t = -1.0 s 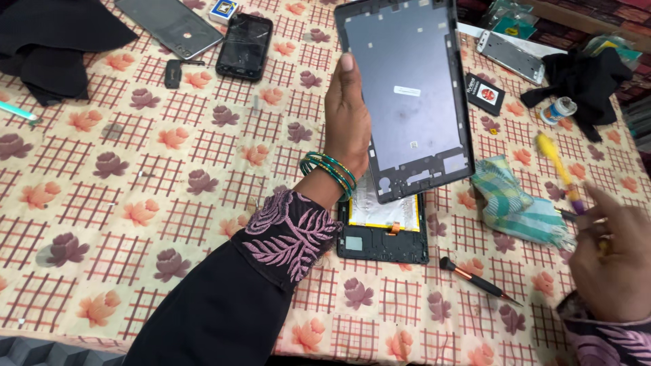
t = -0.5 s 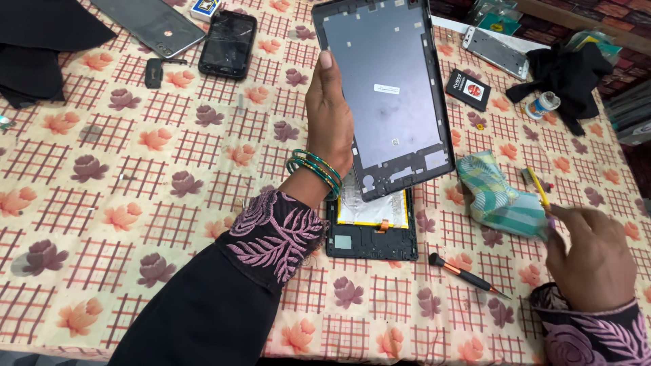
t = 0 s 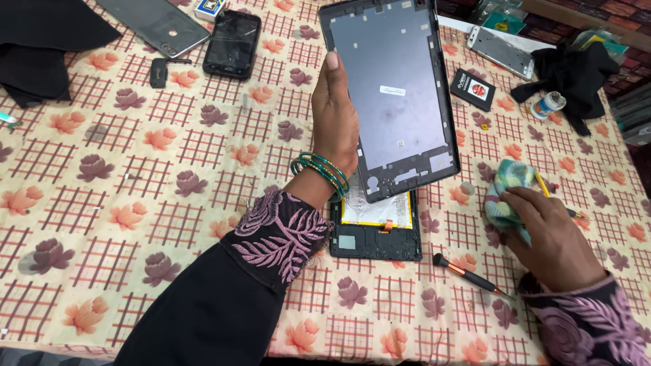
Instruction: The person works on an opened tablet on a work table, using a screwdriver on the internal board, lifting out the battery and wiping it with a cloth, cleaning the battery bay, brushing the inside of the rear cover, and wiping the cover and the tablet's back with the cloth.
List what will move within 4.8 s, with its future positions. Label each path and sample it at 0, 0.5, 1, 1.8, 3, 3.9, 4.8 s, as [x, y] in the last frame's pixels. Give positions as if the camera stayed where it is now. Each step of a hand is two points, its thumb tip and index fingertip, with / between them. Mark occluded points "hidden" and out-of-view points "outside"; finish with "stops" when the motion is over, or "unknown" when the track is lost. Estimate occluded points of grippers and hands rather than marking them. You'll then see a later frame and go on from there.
gray tablet rear cover: [392, 95] [405, 104] [429, 113] [420, 107] [411, 92] [423, 109] [470, 113]
green checked cloth: [511, 198] [597, 171] [398, 64] [401, 107] [435, 194] [398, 141] [537, 204]
left hand: [332, 61]/[337, 53] [349, 69]/[354, 61] [380, 91]/[394, 77] [370, 80]/[395, 78] [346, 65]/[371, 85] [370, 76]/[390, 85] [426, 129]/[428, 110]
right hand: [508, 232]/[506, 192] [555, 149]/[564, 138] [417, 99]/[421, 77] [401, 142]/[389, 98] [430, 206]/[435, 169] [411, 160]/[403, 133] [550, 164]/[545, 163]

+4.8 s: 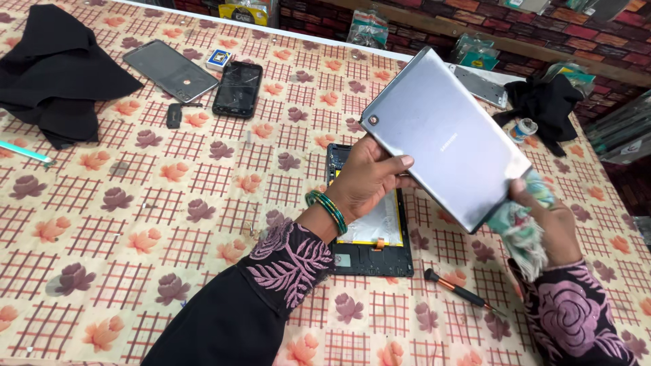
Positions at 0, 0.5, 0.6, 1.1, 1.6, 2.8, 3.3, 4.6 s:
gray tablet rear cover: [448, 140] [447, 149] [454, 136] [454, 138] [457, 134] [477, 131] [484, 125] [456, 148]
green checked cloth: [522, 222] [464, 150] [422, 160] [497, 106] [447, 167] [461, 160] [462, 155] [516, 177]
left hand: [410, 155]/[412, 139] [427, 185]/[434, 166] [429, 189]/[437, 164] [439, 182]/[442, 137] [426, 182]/[437, 140] [444, 198]/[456, 163] [450, 199]/[461, 157] [431, 171]/[433, 146]
right hand: [529, 183]/[525, 183] [455, 144]/[458, 124] [436, 151]/[434, 132] [485, 100]/[494, 86] [453, 165]/[453, 142] [461, 135]/[453, 119] [459, 127]/[448, 122] [516, 187]/[522, 150]

